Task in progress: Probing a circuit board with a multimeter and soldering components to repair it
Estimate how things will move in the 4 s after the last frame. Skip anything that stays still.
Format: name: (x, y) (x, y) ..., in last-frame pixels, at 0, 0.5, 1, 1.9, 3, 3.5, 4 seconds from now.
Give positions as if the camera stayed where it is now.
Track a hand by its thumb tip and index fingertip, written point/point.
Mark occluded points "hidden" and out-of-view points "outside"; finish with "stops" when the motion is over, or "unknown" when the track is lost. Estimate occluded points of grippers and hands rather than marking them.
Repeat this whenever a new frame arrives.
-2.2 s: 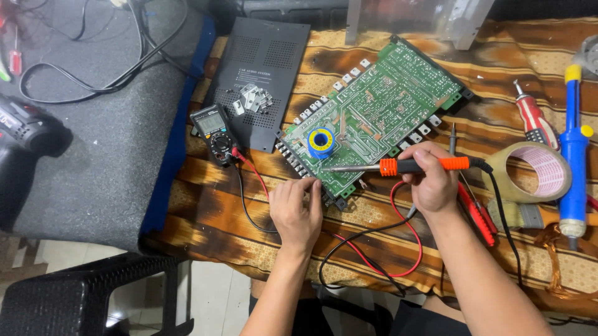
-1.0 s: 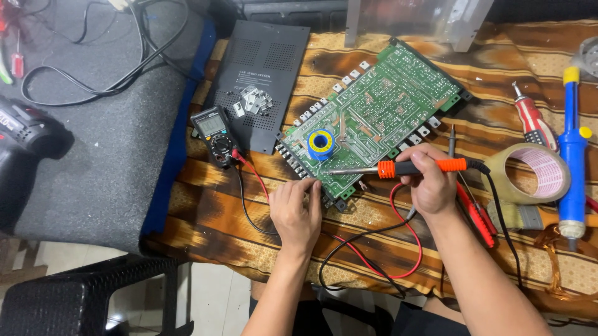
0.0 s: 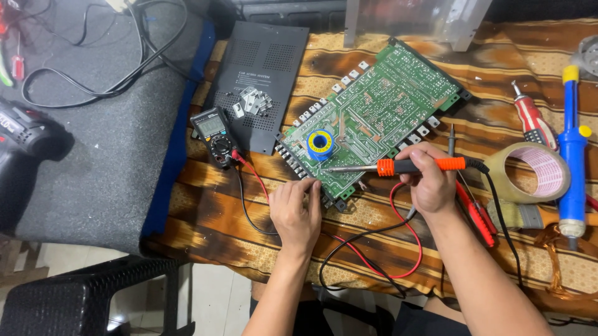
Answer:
orange and black soldering iron: (401, 167) (400, 167) (402, 166) (449, 148) (418, 138) (423, 135) (457, 131)
left hand: (318, 180)/(316, 181) (317, 180)/(315, 181) (318, 180)/(315, 180) (329, 123)/(326, 121) (403, 147)/(397, 143) (391, 141)/(387, 138) (363, 124)/(359, 122)
right hand: (414, 152)/(399, 156) (413, 151)/(397, 155) (414, 151)/(399, 155) (478, 136)/(450, 139) (408, 145)/(412, 132) (411, 143)/(414, 128) (477, 134)/(463, 122)

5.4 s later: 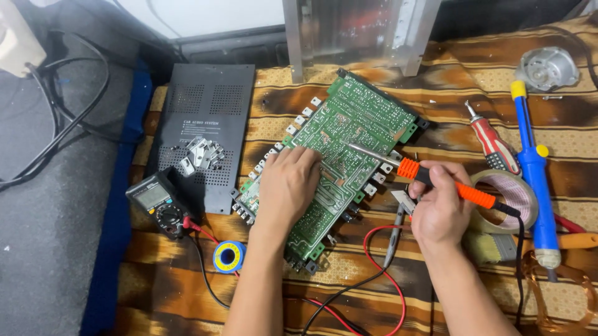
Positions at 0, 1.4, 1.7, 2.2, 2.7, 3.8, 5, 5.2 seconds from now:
orange and black soldering iron: (423, 175) (413, 185) stops
right hand: (436, 167)/(426, 162) (422, 172)/(414, 170) stops

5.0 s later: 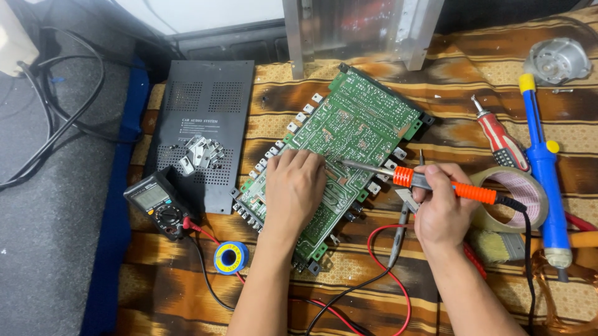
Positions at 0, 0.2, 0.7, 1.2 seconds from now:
right hand: (429, 167)/(419, 168) (430, 166)/(420, 167) (438, 167)/(426, 165) (447, 163)/(432, 162)

